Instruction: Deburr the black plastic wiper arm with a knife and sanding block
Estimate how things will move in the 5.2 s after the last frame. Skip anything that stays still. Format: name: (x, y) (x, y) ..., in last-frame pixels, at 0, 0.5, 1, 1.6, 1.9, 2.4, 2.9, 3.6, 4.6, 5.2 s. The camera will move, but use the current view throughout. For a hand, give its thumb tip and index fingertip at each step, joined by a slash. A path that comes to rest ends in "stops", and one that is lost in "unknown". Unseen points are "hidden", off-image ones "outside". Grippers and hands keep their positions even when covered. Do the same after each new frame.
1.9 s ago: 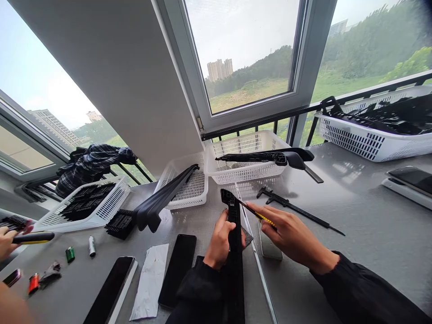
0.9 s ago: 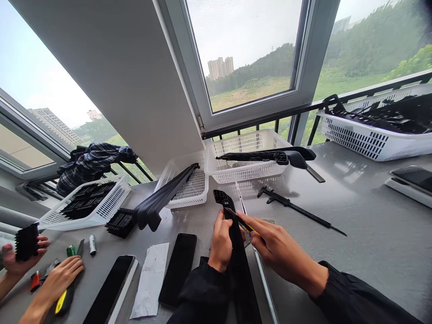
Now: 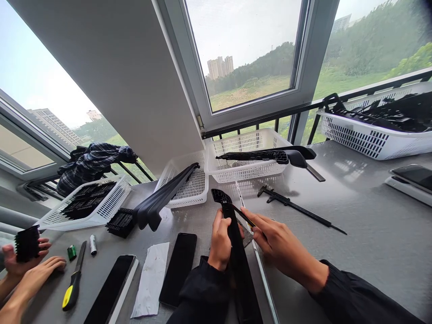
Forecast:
black plastic wiper arm: (238, 254) (240, 253) (241, 253) (241, 259) (243, 261) (242, 261) (241, 261) (244, 262) (247, 267) (244, 262)
yellow and black utility knife: (254, 225) (263, 212) (262, 215) (274, 216) (274, 218) (274, 217) (274, 219) (270, 220) (268, 224) (276, 218)
left hand: (232, 216)/(232, 214) (240, 223)/(242, 215) (243, 225)/(245, 218) (247, 236)/(246, 213) (249, 224)/(248, 217) (248, 224)/(249, 218) (248, 222)/(247, 218) (254, 225)/(251, 216) (262, 229)/(260, 225) (252, 225)/(250, 206)
right hand: (255, 227)/(238, 208) (269, 217)/(248, 207) (267, 220)/(246, 211) (257, 210)/(275, 228) (255, 212)/(271, 230) (256, 212)/(266, 224) (256, 213)/(267, 226) (253, 219)/(263, 225) (251, 222)/(249, 214) (260, 217)/(264, 223)

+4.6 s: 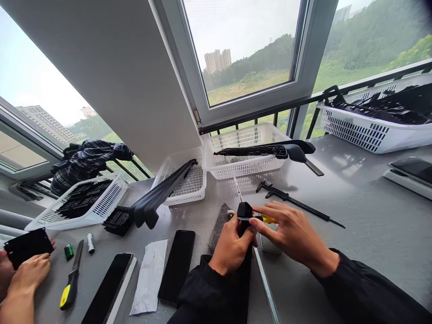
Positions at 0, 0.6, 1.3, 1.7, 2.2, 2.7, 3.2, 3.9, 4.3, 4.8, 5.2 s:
black plastic wiper arm: (246, 263) (243, 259) (243, 259) (242, 254) (249, 255) (249, 255) (248, 255) (247, 256) (248, 257) (247, 255) (246, 251)
yellow and black utility knife: (267, 220) (275, 214) (276, 217) (274, 215) (273, 217) (273, 217) (273, 214) stops
left hand: (261, 225)/(259, 221) (251, 221)/(248, 202) (254, 231)/(254, 205) (250, 222)/(253, 206) (248, 220)/(255, 209) (250, 220)/(255, 213) (249, 220)/(254, 213) (250, 220)/(255, 212) (251, 221)/(255, 214) (246, 217)/(251, 208) (246, 218)/(253, 212)
right hand: (250, 218)/(247, 210) (259, 214)/(263, 219) (260, 219)/(269, 223) (257, 215)/(270, 223) (258, 214)/(268, 223) (257, 212)/(266, 223) (258, 211)/(265, 221) (259, 208)/(265, 218) (258, 209)/(265, 217) (256, 207)/(263, 220) (255, 209)/(260, 220)

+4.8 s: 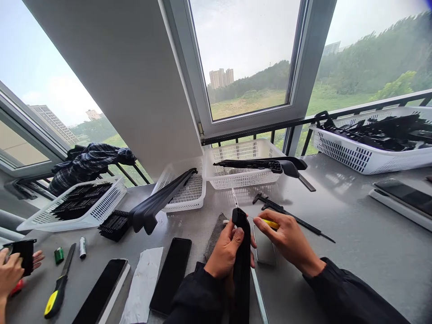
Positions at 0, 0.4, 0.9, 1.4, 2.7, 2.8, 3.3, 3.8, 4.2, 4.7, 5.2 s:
black plastic wiper arm: (242, 265) (242, 260) (242, 262) (242, 263) (236, 264) (237, 264) (238, 264) (236, 263) stops
yellow and black utility knife: (268, 223) (267, 224) (266, 226) (266, 226) (264, 228) (266, 224) (268, 224) (268, 223) (266, 225) (260, 230) (262, 229)
left hand: (243, 227)/(248, 219) (243, 227)/(249, 222) (240, 225)/(248, 221) (240, 224)/(248, 220) (233, 220)/(240, 214) (235, 221)/(242, 216) (237, 222)/(245, 219) (234, 221)/(243, 219) (230, 220)/(241, 218) (228, 217)/(237, 217) (226, 215)/(230, 225)
right hand: (253, 218)/(259, 231) (252, 219)/(256, 231) (250, 223)/(256, 233) (251, 224)/(256, 231) (249, 224)/(254, 234) (251, 220)/(255, 231) (253, 218)/(258, 229) (252, 219)/(258, 230) (250, 220)/(256, 231) (245, 228)/(253, 236) (246, 227)/(255, 235)

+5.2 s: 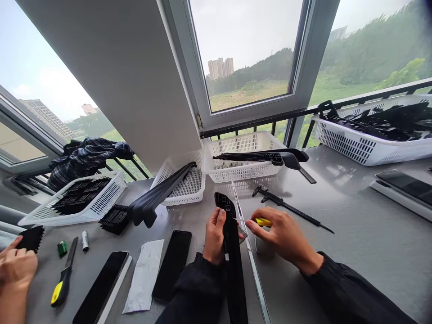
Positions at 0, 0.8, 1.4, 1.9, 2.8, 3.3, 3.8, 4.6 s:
yellow and black utility knife: (261, 221) (262, 218) (253, 237) (254, 233) (259, 223) (253, 231) (252, 230) (256, 225)
left hand: (225, 208)/(229, 218) (233, 212)/(239, 220) (213, 205)/(218, 208) (215, 207)/(224, 214) (219, 209)/(231, 210) (218, 209)/(228, 209) (221, 208)/(231, 214) unknown
right hand: (245, 219)/(254, 227) (247, 215)/(254, 223) (237, 239)/(247, 244) (239, 232)/(251, 243) (244, 221)/(261, 236) (240, 227)/(257, 242) (240, 227)/(245, 234) (242, 223)/(250, 229)

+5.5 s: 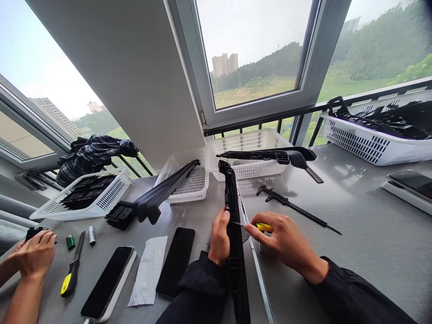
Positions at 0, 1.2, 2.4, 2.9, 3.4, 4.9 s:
black plastic wiper arm: (236, 238) (230, 235) (244, 235) (244, 231) (237, 226) (238, 219)
yellow and black utility knife: (262, 227) (258, 242) (265, 225) (270, 213) (268, 219) (265, 226)
left hand: (229, 207)/(237, 210) (221, 211)/(224, 205) (237, 213)/(240, 203) (239, 218)/(249, 209) (230, 212)/(241, 201) (231, 210)/(238, 203)
right hand: (244, 223)/(255, 232) (240, 242)/(258, 252) (249, 218)/(264, 234) (255, 208)/(256, 208) (258, 215)/(257, 208) (253, 221)/(243, 215)

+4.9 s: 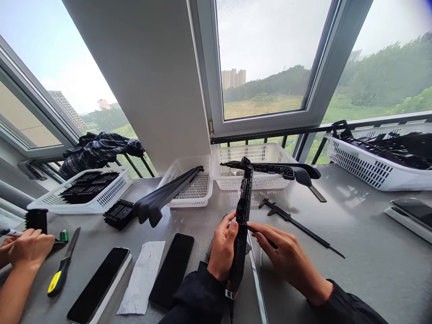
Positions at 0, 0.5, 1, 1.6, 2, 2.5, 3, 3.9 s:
black plastic wiper arm: (241, 230) (241, 230) (241, 232) (241, 227) (240, 226) (207, 197) (177, 233) (186, 218)
yellow and black utility knife: (269, 240) (268, 246) (269, 249) (267, 251) (267, 249) (276, 248) stops
left hand: (235, 220)/(242, 214) (232, 217)/(243, 214) (231, 218)/(243, 215) (229, 217)/(242, 214) (238, 220)/(243, 226) (249, 233)/(234, 218) (248, 234)/(232, 227) (252, 235)/(241, 230)
right hand: (257, 234)/(246, 227) (255, 238)/(243, 230) (256, 241)/(243, 231) (253, 243)/(240, 234) (254, 241)/(240, 233) (261, 233)/(248, 225) stops

